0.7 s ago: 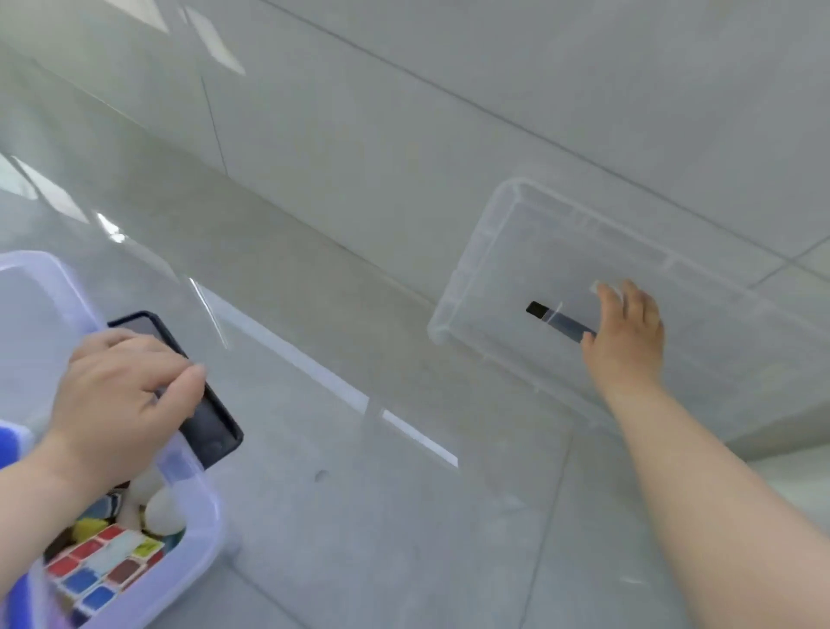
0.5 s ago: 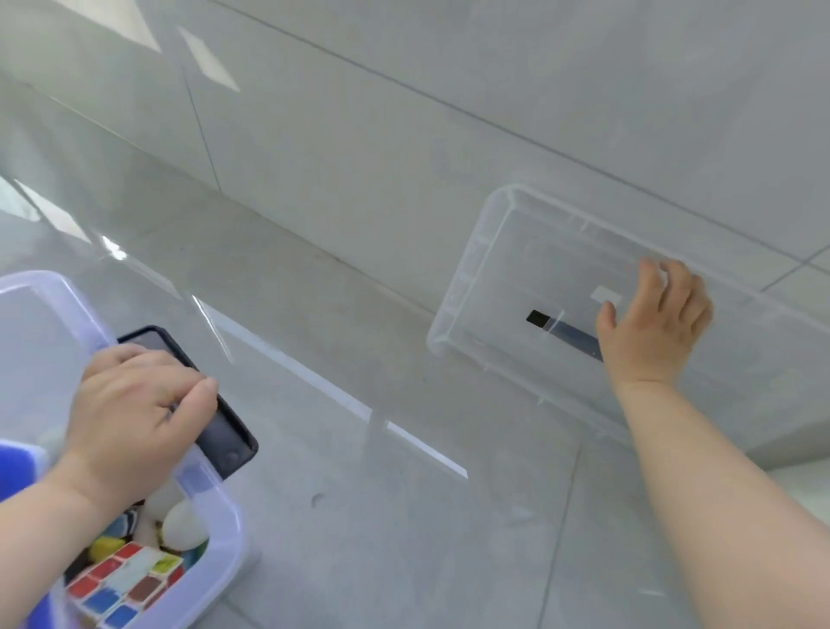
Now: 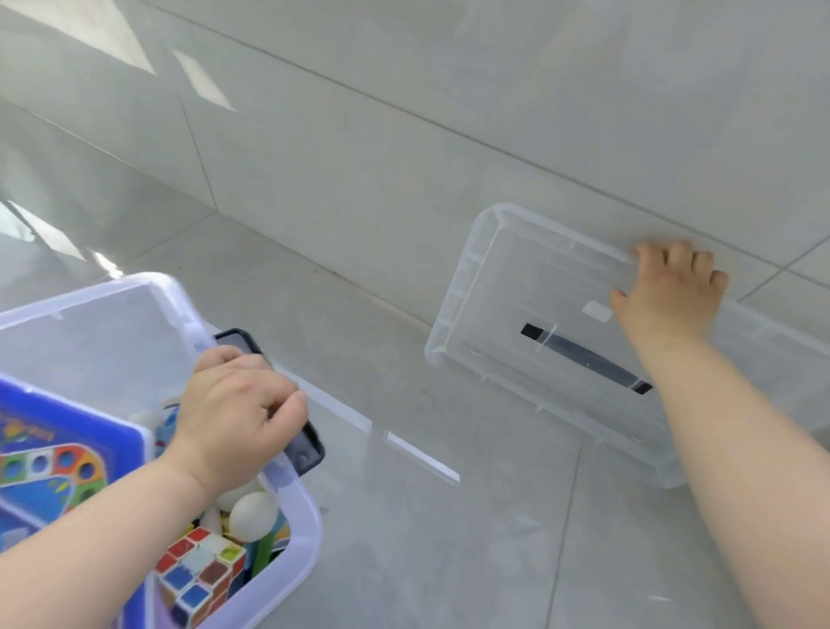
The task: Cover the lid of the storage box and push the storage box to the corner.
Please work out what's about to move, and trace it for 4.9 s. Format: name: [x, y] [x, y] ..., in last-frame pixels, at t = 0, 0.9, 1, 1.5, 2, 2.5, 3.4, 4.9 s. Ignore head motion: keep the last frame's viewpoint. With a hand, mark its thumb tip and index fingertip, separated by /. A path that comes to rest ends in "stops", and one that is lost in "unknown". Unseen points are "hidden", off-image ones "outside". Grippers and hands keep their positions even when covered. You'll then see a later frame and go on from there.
clear plastic lid with black handle: [586, 359] [238, 358] [132, 389] outside outside outside outside outside
left hand: [294, 382]/[266, 426] outside outside outside outside [7, 444]/outside outside/[34, 349] outside
right hand: [621, 290]/[646, 255] [218, 520]/[195, 449] outside/[138, 470] [242, 420]/[258, 403] [216, 440]/[276, 376] [221, 432]/[309, 360] [235, 398]/[279, 355] outside

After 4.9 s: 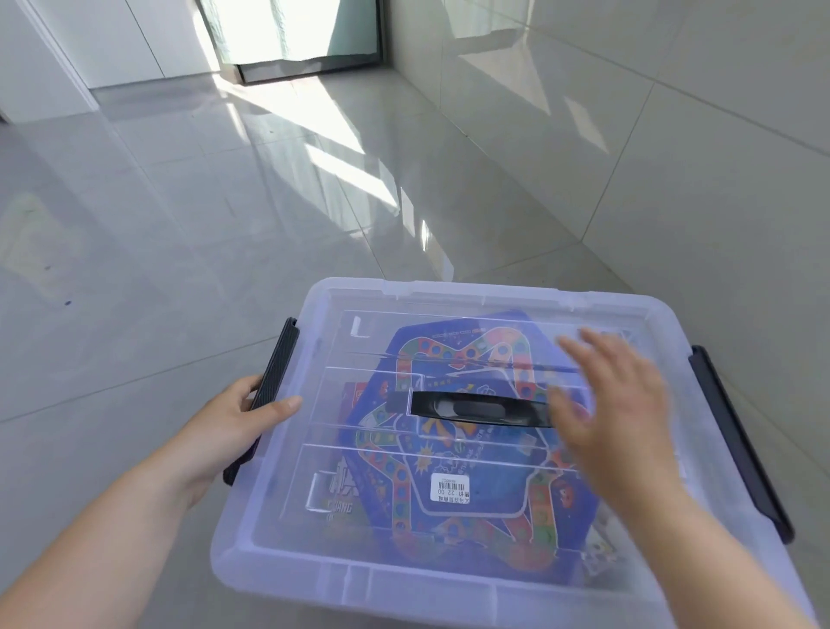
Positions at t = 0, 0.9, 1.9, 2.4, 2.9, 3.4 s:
clear plastic lid with black handle: [480, 420] [492, 406] outside outside outside outside
translucent storage box with black latches holding toys: [473, 460] [485, 443] outside outside outside outside
left hand: [316, 397]/[301, 380] [302, 359]/[301, 351] [745, 192]/[721, 183] outside outside outside
right hand: [546, 386]/[552, 342] [704, 443]/[715, 450] outside unknown

